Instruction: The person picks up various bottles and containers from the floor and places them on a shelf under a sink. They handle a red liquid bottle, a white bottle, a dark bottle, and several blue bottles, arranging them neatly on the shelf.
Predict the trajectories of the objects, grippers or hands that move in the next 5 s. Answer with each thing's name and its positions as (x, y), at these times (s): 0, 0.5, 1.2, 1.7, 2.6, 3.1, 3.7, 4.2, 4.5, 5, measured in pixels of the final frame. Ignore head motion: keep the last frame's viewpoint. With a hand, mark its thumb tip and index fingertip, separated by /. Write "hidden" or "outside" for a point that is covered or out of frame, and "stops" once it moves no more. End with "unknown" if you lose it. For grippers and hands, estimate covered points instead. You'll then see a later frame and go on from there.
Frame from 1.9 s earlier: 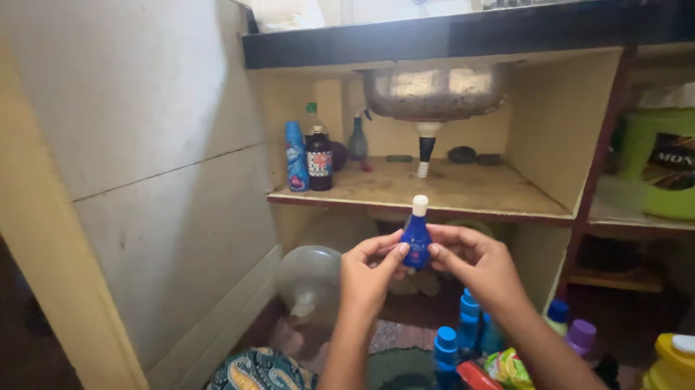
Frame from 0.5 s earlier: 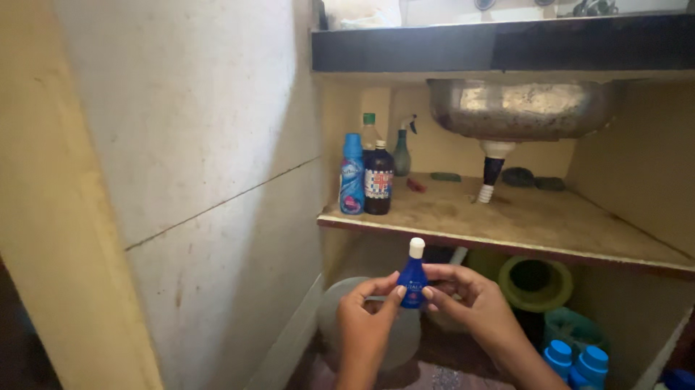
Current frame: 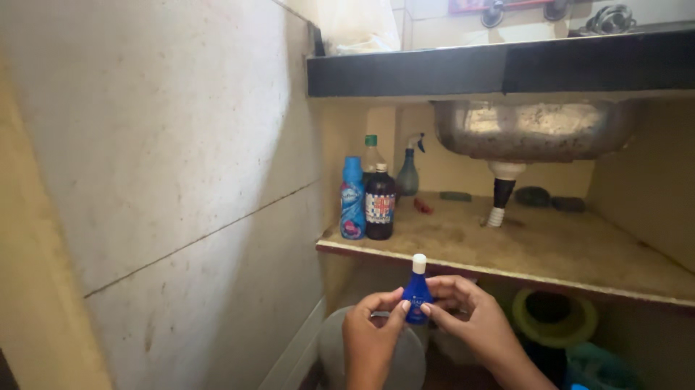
small dark blue bottle with white cap: (417, 296) (401, 247) (380, 236) (377, 233) (371, 228) (370, 228) (371, 228) (372, 231) (373, 230) (365, 225)
left hand: (405, 306)/(401, 294) (392, 255)/(388, 247) (373, 238)/(369, 231) (370, 236)/(367, 230) (365, 235)/(358, 227) (350, 230)/(336, 220) (361, 230)/(338, 212) (359, 228)/(337, 220) (356, 227)/(338, 224) (350, 225)/(335, 220)
right hand: (427, 309)/(425, 285) (408, 257)/(407, 241) (386, 243)/(387, 231) (383, 242)/(386, 229) (376, 241)/(382, 235) (373, 240)/(381, 235) (375, 239)/(382, 236) (374, 242)/(382, 238) (377, 242)/(384, 240) (372, 239)/(375, 234)

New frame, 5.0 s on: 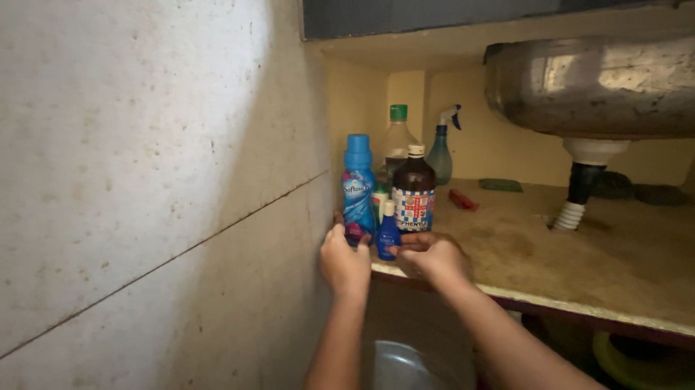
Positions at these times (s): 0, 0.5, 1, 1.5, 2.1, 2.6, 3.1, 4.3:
light blue fabric conditioner bottle: (358, 191) (359, 190) (359, 192) (358, 212) stops
left hand: (367, 236)/(346, 229) (359, 239)/(336, 216) (359, 238)/(338, 221) (395, 310)/(389, 281) outside outside outside outside
right hand: (398, 255)/(401, 246) (386, 250)/(393, 246) (398, 246)/(401, 245) (451, 311)/(442, 300) outside outside outside outside

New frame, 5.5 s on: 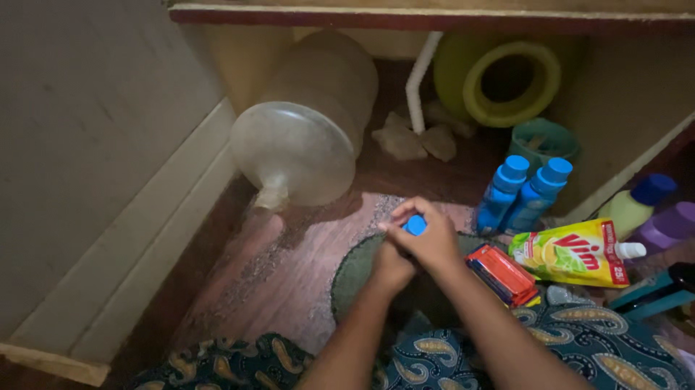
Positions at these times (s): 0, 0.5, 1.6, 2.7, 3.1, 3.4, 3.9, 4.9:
light blue bottle with yellow sticker: (413, 237) (406, 246) (402, 257) (398, 231) (397, 208) (395, 216) (393, 227) (387, 243)
left hand: (429, 249)/(416, 216) (404, 259)/(402, 247) (403, 280)/(390, 249) (393, 252)/(388, 226) (390, 234)/(386, 203) (391, 234)/(388, 203) (389, 250)/(383, 225) (386, 263)/(376, 229)
right hand: (383, 227)/(398, 217) (383, 235)/(395, 235) (416, 273)/(411, 238) (406, 253)/(405, 218) (410, 232)/(409, 200) (406, 234)/(406, 203) (405, 247)/(402, 215) (402, 258)/(406, 229)

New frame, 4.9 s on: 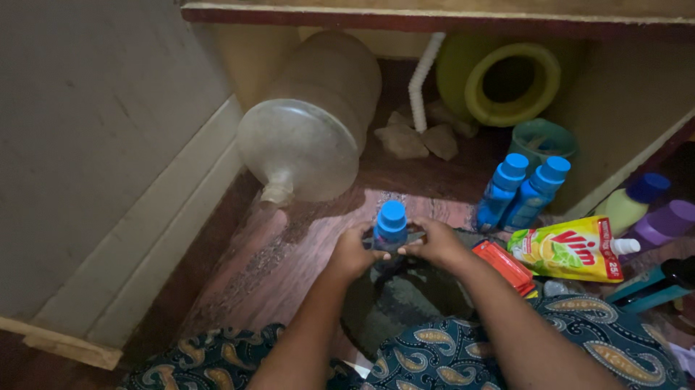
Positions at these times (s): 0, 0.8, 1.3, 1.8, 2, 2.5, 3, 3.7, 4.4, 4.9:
light blue bottle with yellow sticker: (389, 238) (387, 243) (389, 241) (387, 186) (385, 165) (372, 71) outside outside outside outside
left hand: (387, 258)/(378, 226) (386, 260)/(377, 230) (388, 254)/(378, 228) (386, 199)/(381, 170) (386, 180)/(383, 149) (372, 90)/(361, 51) outside outside outside outside
right hand: (403, 254)/(408, 226) (398, 256)/(401, 225) (399, 252)/(401, 218) (404, 197)/(403, 164) (403, 176)/(401, 143) (393, 89)/(392, 51) outside outside outside outside

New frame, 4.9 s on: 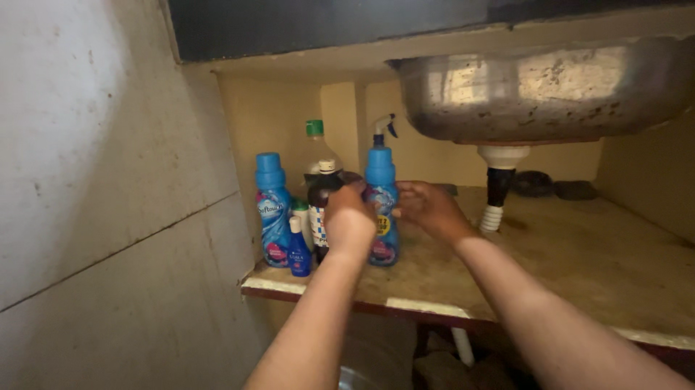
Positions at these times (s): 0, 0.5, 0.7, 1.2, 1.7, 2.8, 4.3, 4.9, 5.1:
light blue bottle with yellow sticker: (381, 208) (377, 205) (375, 204) (369, 201) (362, 197) stops
left hand: (376, 203)/(367, 190) (361, 207)/(366, 193) (359, 209)/(363, 185) (366, 215)/(363, 197) (369, 226)/(368, 210) (394, 249)/(383, 234) outside/(574, 378) outside outside
right hand: (394, 214)/(394, 188) (389, 231)/(383, 210) (386, 233)/(383, 209) (381, 230)/(378, 203) (378, 227)/(378, 203) (419, 237)/(421, 217) outside/(640, 389) outside outside

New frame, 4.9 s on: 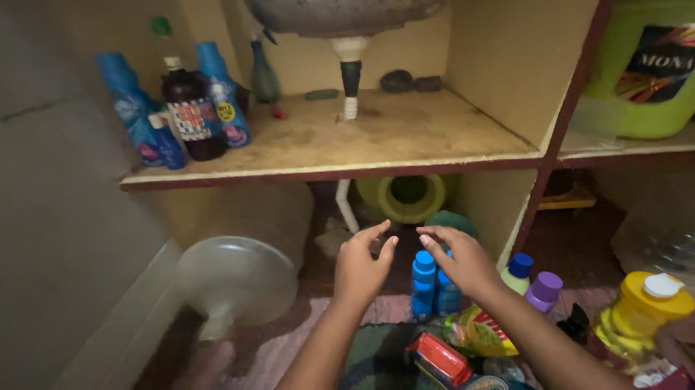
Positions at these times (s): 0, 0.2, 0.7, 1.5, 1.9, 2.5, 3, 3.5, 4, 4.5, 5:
light blue bottle with blue cap: (422, 287) (422, 287) (422, 287) (419, 289) (419, 291) (412, 293) (384, 294) stops
left hand: (395, 239)/(386, 220) (399, 245)/(390, 227) (393, 259)/(386, 239) (386, 264)/(381, 242) (386, 265)/(382, 244) (393, 278)/(386, 251) (387, 308)/(381, 268) (387, 305)/(377, 275) (389, 301)/(374, 270) (386, 303)/(378, 275) (386, 303)/(375, 276)
right hand: (425, 240)/(423, 230) (426, 245)/(425, 234) (416, 266)/(426, 244) (414, 286)/(429, 250) (411, 280)/(426, 257) (408, 287)/(417, 261) (388, 294)/(387, 262) (381, 281)/(382, 257) stops

